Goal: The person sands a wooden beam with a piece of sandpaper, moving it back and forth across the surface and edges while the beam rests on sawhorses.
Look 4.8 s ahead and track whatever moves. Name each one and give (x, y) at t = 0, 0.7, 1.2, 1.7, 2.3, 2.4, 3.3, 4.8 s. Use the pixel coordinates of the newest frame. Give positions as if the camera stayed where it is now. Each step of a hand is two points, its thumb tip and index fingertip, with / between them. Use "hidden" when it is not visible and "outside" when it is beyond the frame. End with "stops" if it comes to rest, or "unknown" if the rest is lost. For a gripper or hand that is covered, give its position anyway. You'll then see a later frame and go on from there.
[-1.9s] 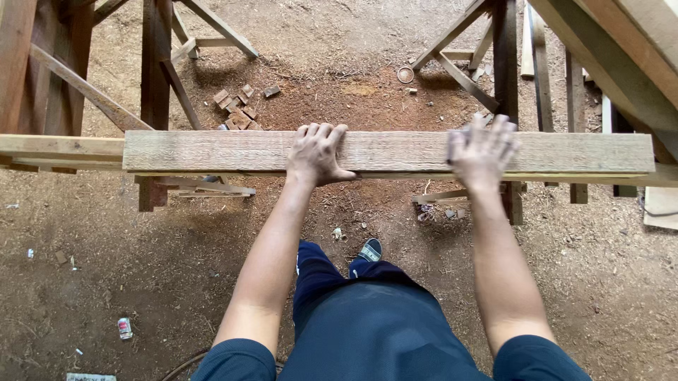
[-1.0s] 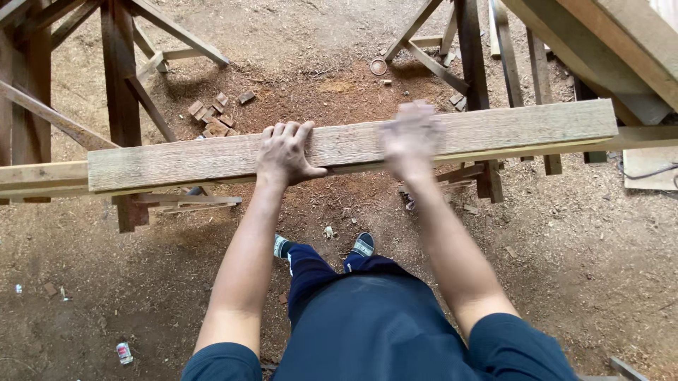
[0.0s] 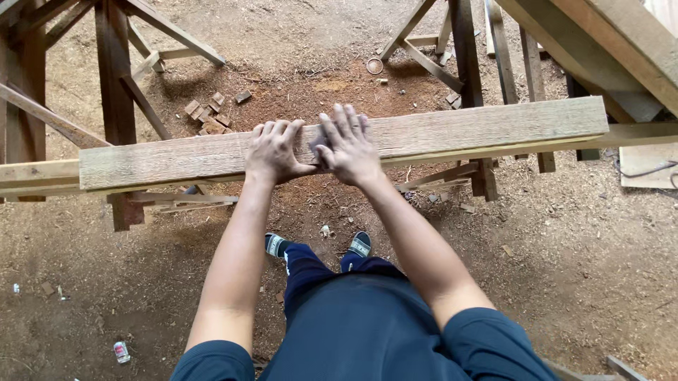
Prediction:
folded piece of sandpaper: (328, 142) (335, 146) (351, 142) (354, 140) (280, 137) (351, 144) (281, 133) (238, 134)
left hand: (323, 170)/(298, 121) (341, 197)/(331, 123) (344, 162)/(349, 135) (348, 159)/(354, 130) (312, 153)/(307, 137) (350, 161)/(352, 145) (290, 143)/(279, 127) (247, 145)/(231, 127)
right hand: (320, 146)/(326, 114) (344, 146)/(350, 98) (358, 203)/(362, 159) (429, 122)/(438, 101) (415, 108)/(429, 98) (419, 109)/(429, 103) (419, 103)/(433, 110) (423, 102)/(434, 99)

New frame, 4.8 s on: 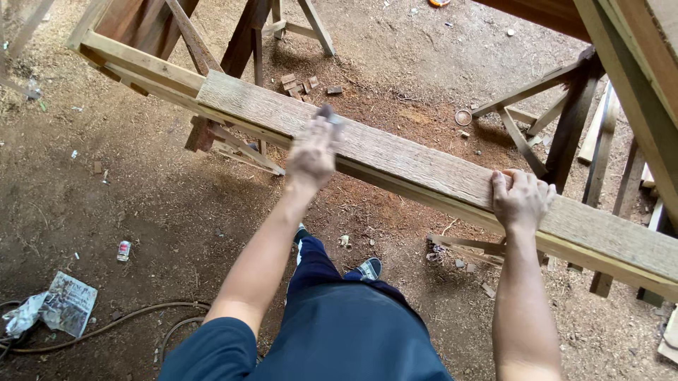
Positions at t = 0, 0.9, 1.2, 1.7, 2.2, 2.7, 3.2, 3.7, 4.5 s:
folded piece of sandpaper: (327, 123) (262, 117) (265, 123) (248, 112) (261, 124) (286, 137) (276, 134) (272, 136) (218, 116)
left hand: (330, 134)/(324, 114) (260, 130)/(259, 111) (260, 133)/(269, 121) (240, 127)/(244, 112) (257, 138)/(260, 117) (277, 156)/(283, 138) (265, 154)/(272, 137) (261, 154)/(269, 134) (223, 132)/(225, 116)
right hand: (496, 171)/(505, 174) (374, 148)/(386, 151) (348, 139)/(361, 151) (345, 143)/(363, 151) (345, 143)/(361, 149) (345, 143)/(362, 151) (346, 151)/(360, 164) stops

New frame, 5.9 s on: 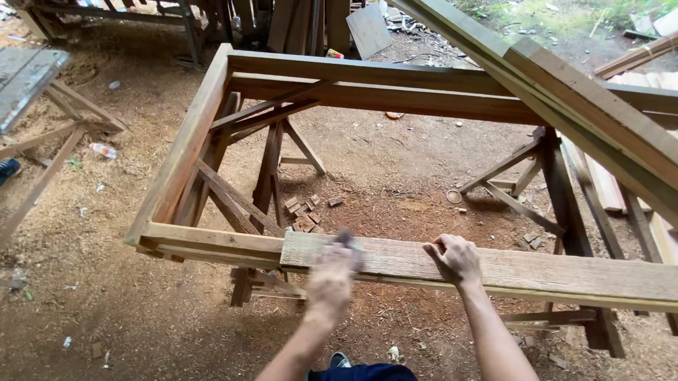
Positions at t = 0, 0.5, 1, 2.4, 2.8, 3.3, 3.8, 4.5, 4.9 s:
folded piece of sandpaper: (347, 251) (311, 242) (416, 258) (396, 259) (449, 263) (545, 290) (473, 272) (538, 268) (474, 259)
left hand: (339, 269)/(347, 247) (309, 259)/(310, 240) (412, 277)/(413, 251) (346, 245)/(332, 254) (351, 245)/(338, 244) (349, 264)/(332, 246) (374, 262)/(364, 244) (399, 253)/(385, 235) (429, 247)/(410, 237)
right hand: (424, 245)/(436, 251) (427, 238)/(436, 246) (430, 247)/(436, 240) (383, 264)/(394, 241) (450, 271)/(458, 269) (522, 275)/(556, 267) (469, 277)/(469, 252) (521, 257)/(537, 243) (474, 255)/(481, 241)

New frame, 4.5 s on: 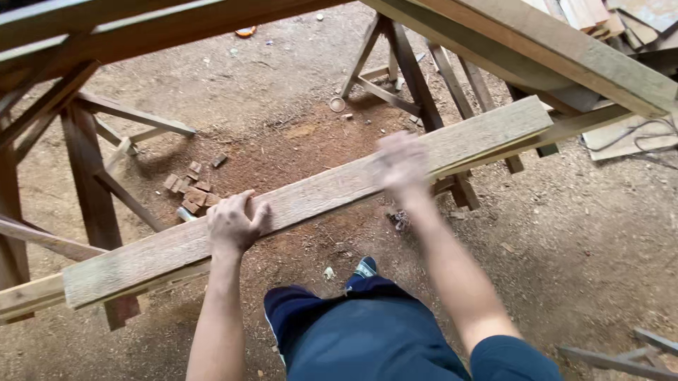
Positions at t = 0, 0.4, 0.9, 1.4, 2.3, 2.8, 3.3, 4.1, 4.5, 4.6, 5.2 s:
folded piece of sandpaper: (394, 162) (335, 180) (473, 148) (461, 150) (468, 142) (473, 136) (472, 134) (444, 145) (353, 171) (404, 154) (381, 162)
left hand: (267, 206)/(251, 193) (293, 187)/(276, 184) (319, 222)/(294, 178) (326, 228)/(299, 186) (392, 235)/(384, 216) (337, 229)/(310, 202) (317, 188)/(276, 169) (293, 175)/(274, 179) (271, 183)/(262, 186) (266, 184)/(257, 186) (330, 188)/(298, 169)
right hand: (375, 159)/(387, 138) (333, 176)/(335, 159) (435, 138)/(454, 123) (446, 138)/(449, 134) (463, 135)/(475, 113) (468, 131)/(481, 109) (462, 133)/(477, 112) (418, 135)/(436, 115) (344, 177)/(347, 154) (390, 159)/(401, 142) (376, 167)/(380, 149)

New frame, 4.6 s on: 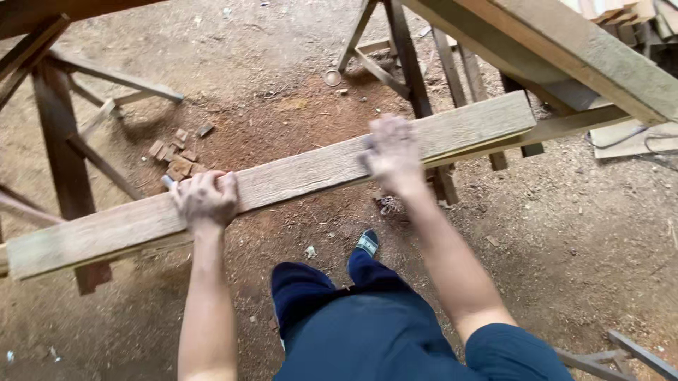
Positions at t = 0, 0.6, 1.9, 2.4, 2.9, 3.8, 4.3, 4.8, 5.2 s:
folded piece of sandpaper: (380, 145) (353, 154) (350, 156) (398, 137) (408, 138) (438, 127) (438, 132) (394, 149) (376, 166)
left hand: (230, 172)/(224, 174) (299, 179)/(267, 156) (351, 196)/(328, 120) (360, 187)/(332, 137) (354, 143)/(342, 148) (357, 142)/(342, 148) (361, 144)/(342, 148) (355, 138)/(344, 139) (352, 140)/(341, 130)
right hand: (364, 150)/(378, 132) (346, 159)/(354, 139) (354, 157)/(358, 132) (392, 140)/(398, 112) (397, 145)/(406, 126) (427, 150)/(436, 104) (432, 146)/(427, 111) (387, 155)/(385, 127) (382, 164)/(378, 137)

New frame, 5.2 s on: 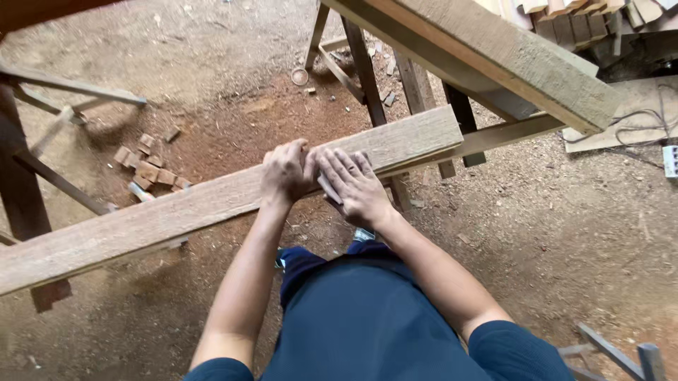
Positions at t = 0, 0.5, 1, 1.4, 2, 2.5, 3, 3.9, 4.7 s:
folded piece of sandpaper: (336, 182) (321, 187) (379, 156) (364, 165) (397, 157) (415, 142) (379, 162) (357, 177) (398, 156)
left hand: (313, 154)/(303, 144) (301, 158)/(290, 153) (299, 160)/(288, 158) (335, 199)/(312, 144) (336, 200)/(313, 146) (355, 197)/(328, 147) (358, 193)/(333, 147) (357, 195)/(336, 137) (327, 205)/(299, 155)
right hand: (342, 180)/(338, 152) (326, 190)/(310, 167) (349, 164)/(359, 139) (356, 171)/(361, 140) (393, 158)/(395, 131) (392, 158)/(395, 136) (383, 161)/(376, 135) (367, 182)/(353, 159) (380, 160)/(382, 139)

